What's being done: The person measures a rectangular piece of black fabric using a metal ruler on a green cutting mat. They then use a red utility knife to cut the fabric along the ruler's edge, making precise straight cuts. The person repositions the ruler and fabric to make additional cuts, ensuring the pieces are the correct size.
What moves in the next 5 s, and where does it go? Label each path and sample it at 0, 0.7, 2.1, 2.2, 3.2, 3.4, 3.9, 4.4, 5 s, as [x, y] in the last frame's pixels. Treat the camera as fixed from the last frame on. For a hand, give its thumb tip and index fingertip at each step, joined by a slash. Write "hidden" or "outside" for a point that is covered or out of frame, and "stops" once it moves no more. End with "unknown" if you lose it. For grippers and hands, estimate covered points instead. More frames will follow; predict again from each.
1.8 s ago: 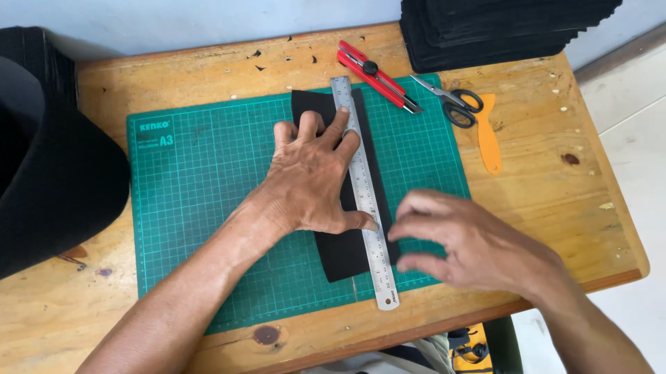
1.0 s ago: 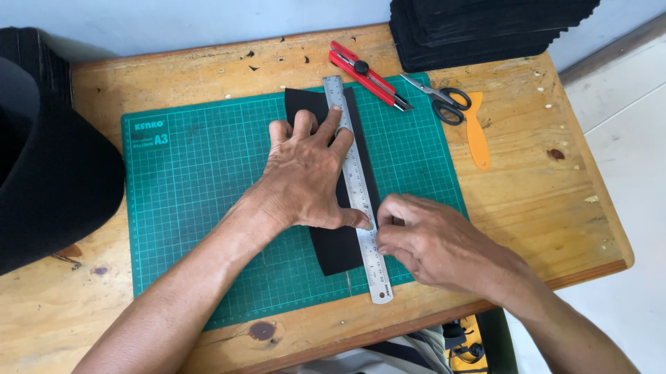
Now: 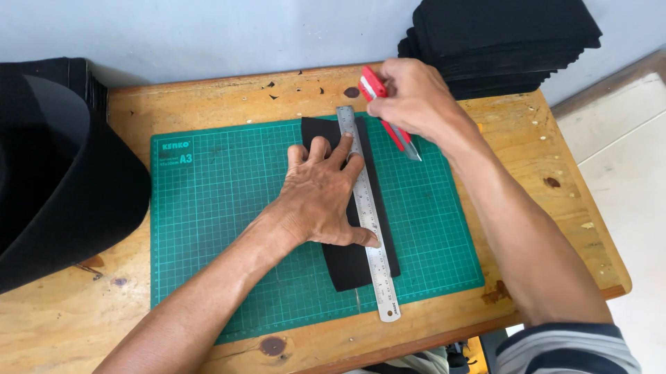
red utility knife: [389, 116] [460, 195] [378, 155] [376, 155] [380, 188] [382, 195] [390, 216] [402, 256] [411, 296]
left hand: [377, 248]/[354, 171] [375, 241]/[354, 169] [378, 238]/[358, 166] [378, 238]/[358, 166] [379, 239]/[359, 167] [379, 239]/[358, 168] [377, 241]/[360, 170] [376, 243]/[360, 168] [376, 245]/[361, 160]
right hand: [369, 112]/[371, 93] [460, 215]/[443, 201] [377, 172]/[378, 134] [373, 172]/[376, 132] [382, 211]/[378, 164] [384, 218]/[379, 172] [387, 240]/[384, 187] [399, 285]/[396, 224] [417, 337]/[407, 269]

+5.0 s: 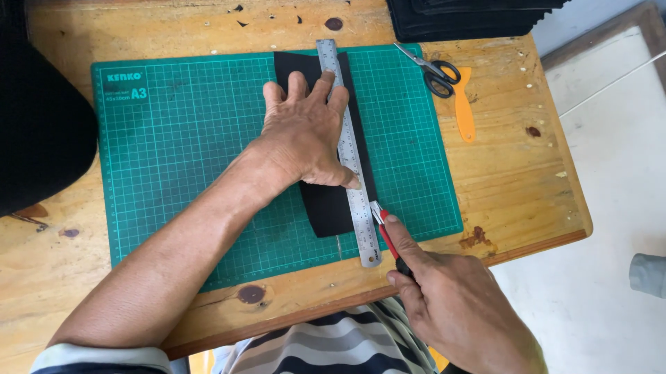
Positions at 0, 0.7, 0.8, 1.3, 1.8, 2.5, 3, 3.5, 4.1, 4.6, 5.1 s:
red utility knife: [391, 239] [403, 154] [388, 111] [364, 92] [362, 96] [361, 94] [357, 96] [364, 126] [379, 191] [390, 248] [410, 186]
left hand: [356, 192]/[341, 101] [356, 190]/[337, 109] [358, 190]/[337, 108] [357, 188]/[335, 116] [356, 186]/[335, 116] [356, 187]/[334, 117] [355, 186]/[336, 116] [355, 187]/[336, 115] [356, 190]/[340, 113] [356, 191]/[343, 106] [354, 192]/[339, 112]
right hand: [395, 279]/[387, 214] [397, 184]/[406, 125] [381, 135]/[389, 85] [358, 110]/[361, 68] [356, 113]/[361, 69] [349, 117]/[357, 66] [357, 119]/[351, 74] [369, 148]/[359, 106] [379, 222]/[375, 162] [392, 291]/[386, 223] [403, 217]/[406, 155]

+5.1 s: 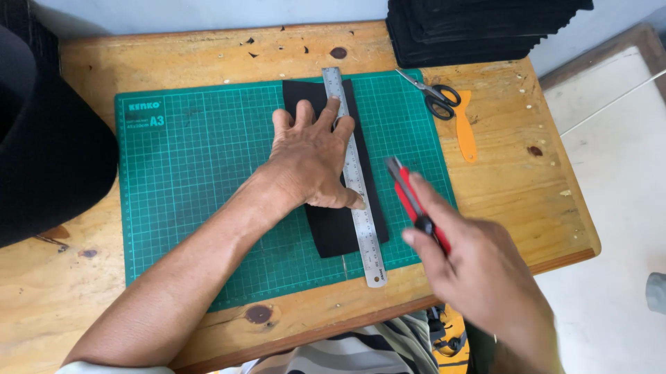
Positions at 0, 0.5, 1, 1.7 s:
red utility knife: [415, 206] [367, 111] stops
right hand: [409, 236]/[411, 176] [360, 130]/[362, 89] [357, 134]/[362, 89] [354, 139]/[360, 94]

